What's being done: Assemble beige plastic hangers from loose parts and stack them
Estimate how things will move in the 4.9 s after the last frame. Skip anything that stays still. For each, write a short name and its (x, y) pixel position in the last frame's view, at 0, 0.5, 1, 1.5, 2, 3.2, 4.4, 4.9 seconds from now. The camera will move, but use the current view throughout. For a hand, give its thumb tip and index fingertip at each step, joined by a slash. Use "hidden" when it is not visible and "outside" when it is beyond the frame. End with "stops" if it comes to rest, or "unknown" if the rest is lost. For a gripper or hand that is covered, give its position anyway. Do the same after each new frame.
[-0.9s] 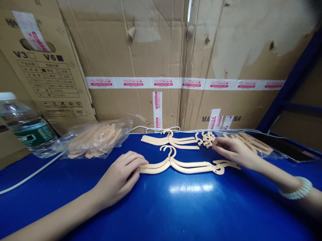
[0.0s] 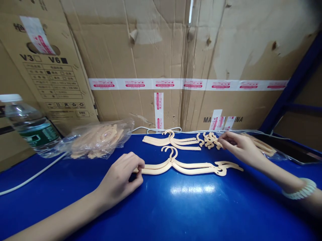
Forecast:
beige plastic hanger: (171, 143) (171, 143) (171, 143) (172, 143) (174, 135) (166, 146) (166, 146) (168, 151)
beige hanger end clip: hidden hidden hidden hidden hidden (205, 137) (218, 141) (210, 148)
left hand: (137, 168)/(143, 171) (137, 167)/(139, 172) (135, 170)/(139, 175) (137, 172)/(142, 176) (137, 171)/(140, 178) (142, 163)/(153, 160) stops
right hand: (218, 139)/(221, 144) (217, 141)/(218, 145) (206, 157)/(199, 150) (197, 152)/(194, 152) (204, 148)/(207, 151) (203, 147)/(198, 146) (208, 149)/(208, 150) (205, 157)/(208, 161)

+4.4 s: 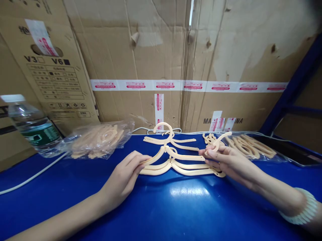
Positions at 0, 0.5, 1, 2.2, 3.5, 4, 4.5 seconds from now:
beige plastic hanger: (165, 147) (167, 152) (168, 154) (166, 148) (171, 161) (172, 157) (172, 157)
beige hanger end clip: (217, 143) (209, 149) (215, 145) (218, 142) (222, 166) (220, 159) hidden
left hand: (141, 163)/(152, 161) (140, 165)/(153, 163) (140, 166)/(152, 163) (144, 170)/(155, 163) (144, 174)/(143, 181) (142, 169)/(150, 169) (143, 170)/(152, 166)
right hand: (206, 150)/(207, 151) (204, 158)/(207, 163) (208, 153)/(206, 156) (209, 149)/(212, 152) (223, 177)/(226, 176) (223, 165)/(228, 166) (203, 172)/(198, 163)

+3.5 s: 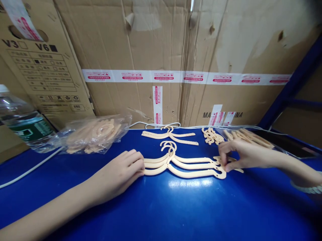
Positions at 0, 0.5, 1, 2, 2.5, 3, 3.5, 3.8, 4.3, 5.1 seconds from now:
beige hanger with end clip: (168, 167) (172, 160) stops
beige hanger with end clip: (168, 162) (172, 156) stops
beige hanger end clip: (221, 159) (220, 153) hidden hidden hidden (221, 151) stops
left hand: (143, 168)/(142, 175) (141, 163)/(149, 163) (141, 164)/(151, 160) (142, 166)/(143, 171) (141, 166)/(143, 170) (138, 167)/(141, 174) (139, 169)/(149, 173) (140, 170)/(152, 171) stops
right hand: (222, 170)/(225, 168) (222, 159)/(227, 159) (202, 166)/(197, 156) (204, 164)/(198, 156) (205, 166)/(196, 157) (204, 177)/(200, 180) (204, 185)/(193, 189) (203, 187)/(190, 190) (203, 190)/(195, 192) (206, 183)/(198, 193)

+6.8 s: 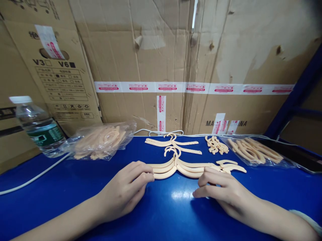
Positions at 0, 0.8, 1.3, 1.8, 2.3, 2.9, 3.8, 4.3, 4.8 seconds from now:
beige plastic hanger: (173, 143) (173, 143) (173, 143) (173, 143) (173, 142) (168, 154) (167, 159) (168, 161) (168, 162)
beige hanger end clip: hidden hidden hidden (214, 140) (221, 136) (215, 144) (222, 149) (218, 152) (216, 152)
left hand: (144, 180)/(155, 182) (144, 177)/(156, 175) (156, 154)/(161, 150) (164, 147)/(165, 142) (166, 144)/(166, 139) (157, 163)/(159, 162) (155, 168)/(158, 167) stops
right hand: (210, 189)/(193, 198) (214, 178)/(201, 189) (221, 140)/(213, 142) (216, 148)/(209, 149) (227, 135)/(222, 134) (222, 145)/(222, 144) (213, 157)/(213, 158) (210, 160)/(214, 165) (209, 162)/(213, 166)

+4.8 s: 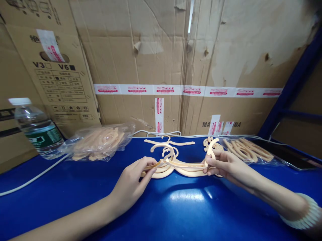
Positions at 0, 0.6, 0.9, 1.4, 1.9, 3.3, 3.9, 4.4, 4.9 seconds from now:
beige hanger with end clip: (174, 169) (174, 169) (174, 169) (174, 169) (174, 169) (171, 167) (169, 164) stops
beige hanger with end clip: (174, 166) (174, 166) (174, 166) (174, 166) (174, 166) (171, 163) (169, 161) stops
beige plastic hanger: (166, 161) (164, 155) (163, 154) (169, 160) (174, 175) (171, 170) (169, 168) stops
beige hanger end clip: (210, 151) (217, 150) (217, 145) (223, 158) (223, 174) hidden hidden hidden hidden
left hand: (154, 168)/(157, 168) (154, 168)/(159, 166) (153, 169)/(157, 162) (154, 171)/(158, 170) (157, 179)/(158, 185) (150, 171)/(156, 163) (147, 169)/(154, 160) (148, 169)/(155, 160) (146, 170)/(155, 168)
right hand: (204, 160)/(208, 165) (206, 158)/(212, 164) (210, 153)/(210, 153) (227, 154)/(226, 152) (226, 171)/(229, 170) (202, 173)/(194, 162) (200, 171)/(194, 160) (200, 173)/(191, 162) (198, 187)/(192, 188)

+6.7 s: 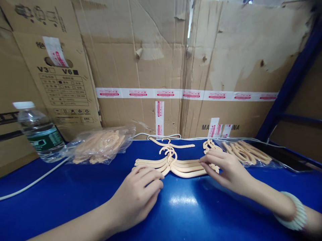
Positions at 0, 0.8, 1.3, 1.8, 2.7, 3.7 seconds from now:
beige plastic hanger: (169, 144) (174, 144) (191, 134) (177, 157) (173, 154) (172, 153)
left hand: (157, 186)/(164, 190) (158, 195)/(167, 197) (152, 182)/(163, 177) (152, 174)/(160, 162) (153, 172)/(162, 166) (152, 171)/(160, 165)
right hand: (204, 163)/(201, 167) (193, 146)/(193, 148) (212, 145)/(216, 149) (199, 172)/(205, 177) (211, 149)/(203, 149) (218, 141)/(213, 140)

